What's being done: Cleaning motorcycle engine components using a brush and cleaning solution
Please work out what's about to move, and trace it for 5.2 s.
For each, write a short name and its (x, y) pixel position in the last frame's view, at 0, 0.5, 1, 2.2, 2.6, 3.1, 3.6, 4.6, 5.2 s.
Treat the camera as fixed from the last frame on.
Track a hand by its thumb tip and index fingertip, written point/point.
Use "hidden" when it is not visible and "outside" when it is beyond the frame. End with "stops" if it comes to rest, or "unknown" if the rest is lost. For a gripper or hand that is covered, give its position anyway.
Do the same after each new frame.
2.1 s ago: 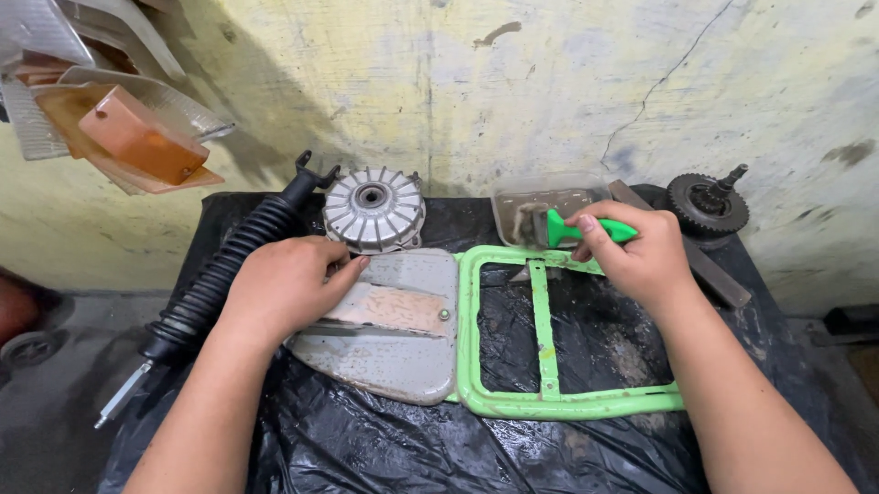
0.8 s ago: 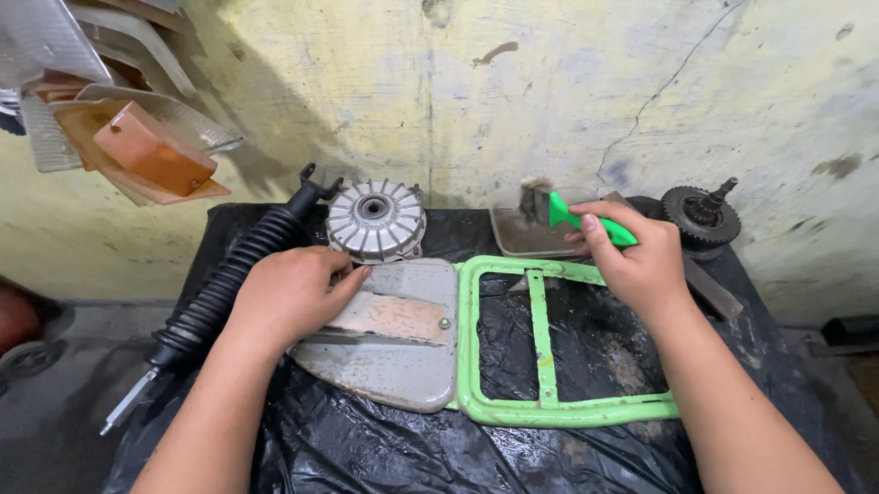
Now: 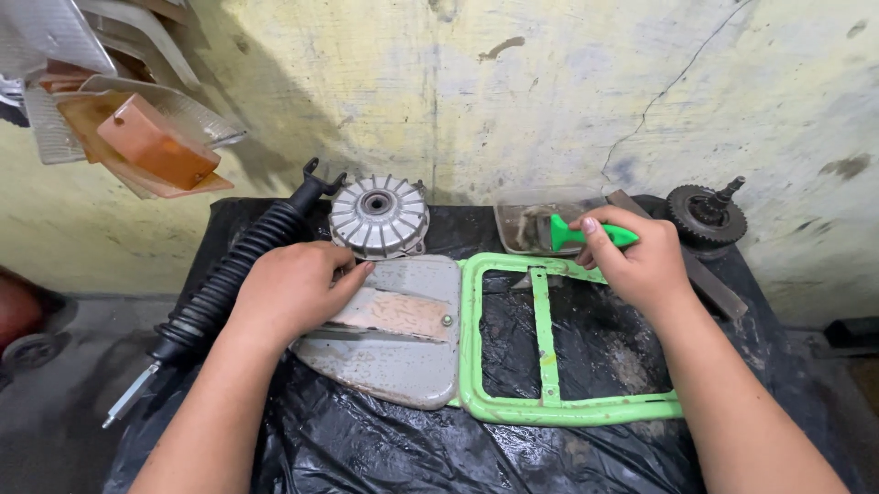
green-handled paint brush: (570, 233) (569, 231) (569, 227) (566, 235) (558, 233) (587, 207) (609, 188) (601, 189) (601, 189)
right hand: (590, 222)/(576, 230) (596, 217)/(577, 227) (593, 216)/(576, 222) (603, 210)/(576, 223) (588, 216)/(564, 226) (616, 201)/(598, 198) (627, 192)/(616, 181) (620, 195)/(608, 184) (620, 194)/(609, 183)

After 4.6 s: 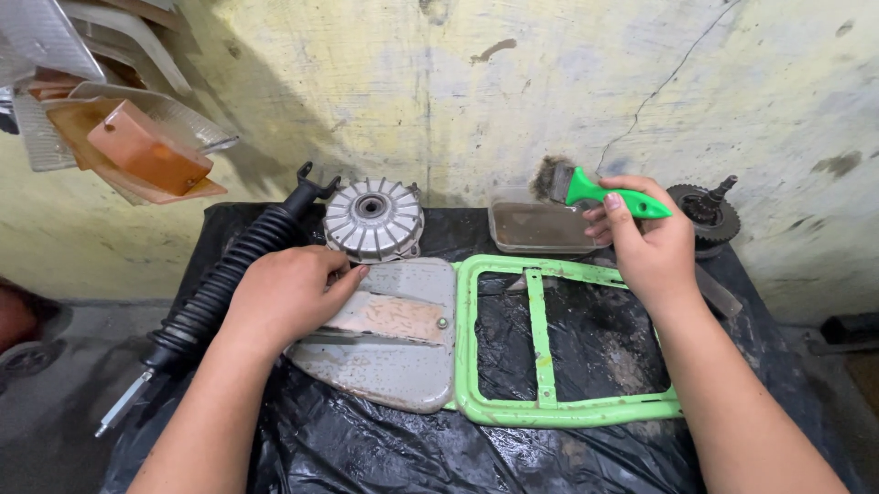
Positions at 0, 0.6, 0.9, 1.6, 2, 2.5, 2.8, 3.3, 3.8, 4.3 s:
green-handled paint brush: (595, 191) (595, 191) (596, 192) (591, 195) (590, 195) (592, 194) (593, 193) (591, 196) (591, 195) (594, 228)
right hand: (614, 197)/(601, 186) (614, 196)/(603, 185) (615, 196)/(603, 185) (609, 199)/(597, 186) (609, 199)/(597, 188) (612, 197)/(599, 185) (613, 198)/(599, 185) (610, 198)/(599, 188) (611, 199)/(599, 187) (621, 201)/(601, 213)

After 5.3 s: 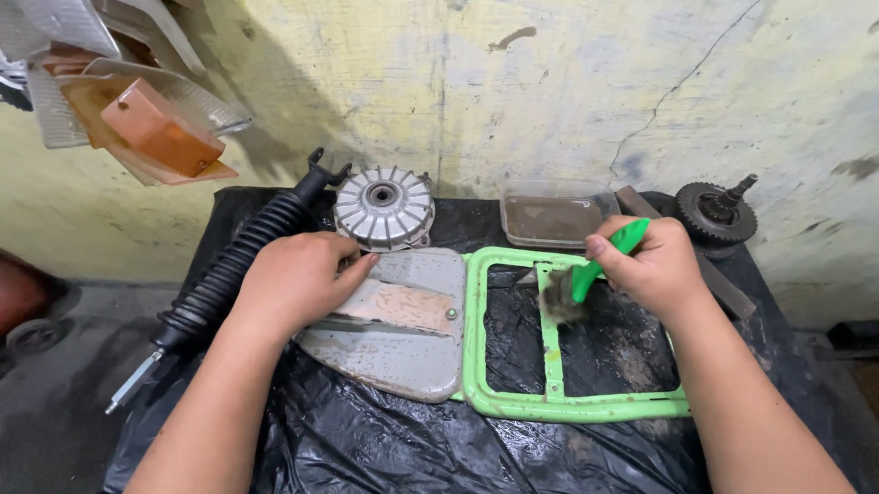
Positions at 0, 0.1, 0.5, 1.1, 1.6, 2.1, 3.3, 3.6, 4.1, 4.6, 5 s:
green-handled paint brush: (588, 273) (589, 284) (586, 272) (589, 295) (589, 289) (582, 301) (585, 284) (584, 261) (586, 286) (582, 279) (587, 286)
left hand: (371, 258)/(351, 273) (371, 258)/(351, 272) (372, 263)/(351, 276) (387, 326)/(359, 285) stops
right hand: (592, 238)/(594, 260) (587, 250)/(589, 271) (584, 246)/(590, 261) (582, 255)/(585, 279) (580, 252)/(590, 277) (576, 257)/(581, 285) (585, 246)/(599, 273) (591, 235)/(600, 257) (584, 251)/(596, 277) (586, 239)/(591, 267) (588, 247)/(595, 274)

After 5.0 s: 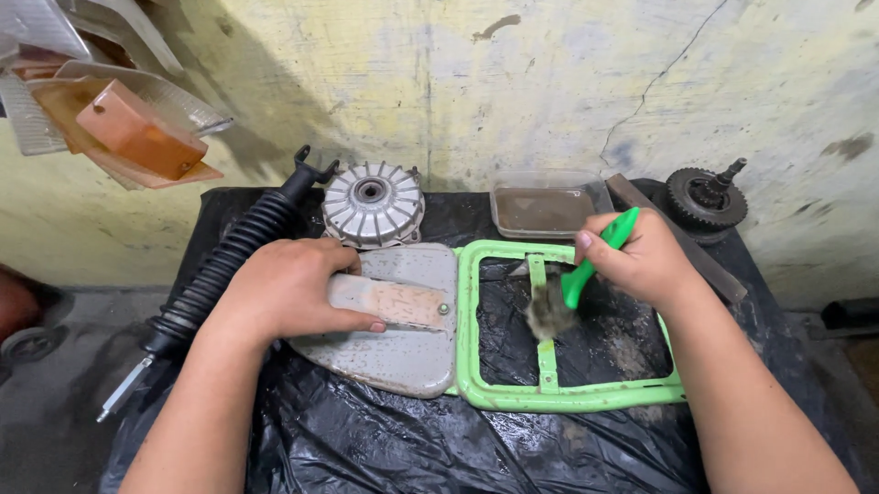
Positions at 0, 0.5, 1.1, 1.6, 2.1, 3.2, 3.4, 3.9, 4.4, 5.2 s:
green-handled paint brush: (578, 277) (572, 256) (575, 269) (575, 285) (577, 282) (578, 271) (578, 270) (572, 258) stops
right hand: (578, 237)/(586, 264) (579, 226)/(588, 247) (575, 236)/(590, 262) (572, 246)/(577, 270) (573, 245)/(580, 268) (579, 232)/(586, 259) stops

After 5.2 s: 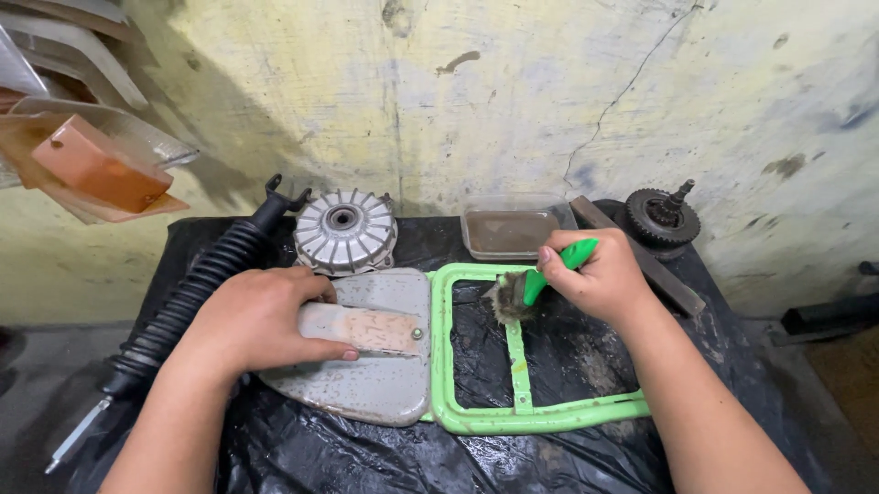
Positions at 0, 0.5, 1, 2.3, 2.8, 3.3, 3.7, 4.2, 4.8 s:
green-handled paint brush: (538, 279) (537, 279) (537, 280) (538, 284) (535, 274) (535, 276) (536, 267) (558, 262) (583, 251)
right hand: (542, 251)/(554, 273) (542, 251)/(550, 273) (538, 250)/(549, 273) (540, 259)/(553, 274) (537, 254)/(550, 270) (540, 252)/(555, 274) (541, 243)/(551, 264) (552, 230)/(578, 258) (583, 209)/(622, 257)

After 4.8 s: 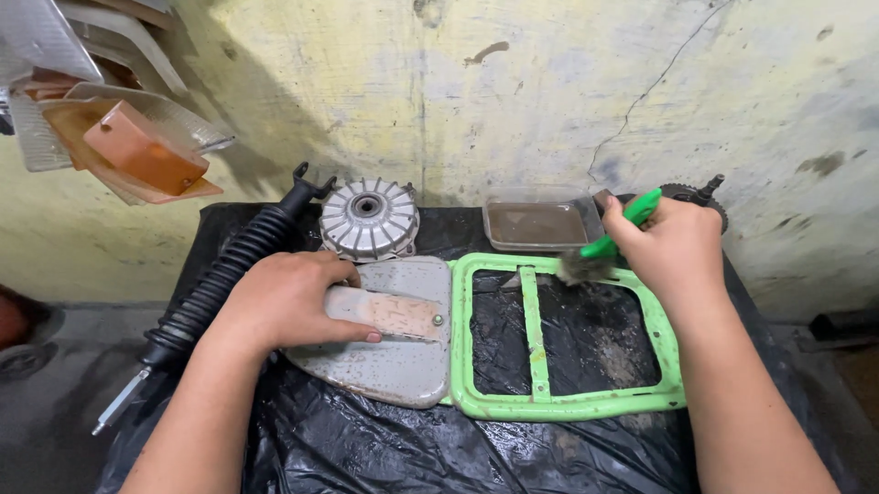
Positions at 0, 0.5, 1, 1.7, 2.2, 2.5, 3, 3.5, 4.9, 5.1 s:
green-handled paint brush: (606, 243) (620, 243) (612, 245) (622, 245) (621, 246) (610, 242) (623, 246) (608, 244) (615, 240) (634, 242)
right hand: (607, 201)/(646, 250) (616, 204)/(650, 244) (616, 201)/(622, 226) (614, 208)/(652, 245) (619, 206)/(657, 241) (617, 202)/(650, 244) (614, 211)/(650, 244) (609, 211)/(630, 241) (620, 203)/(641, 237) (624, 211)/(654, 239)

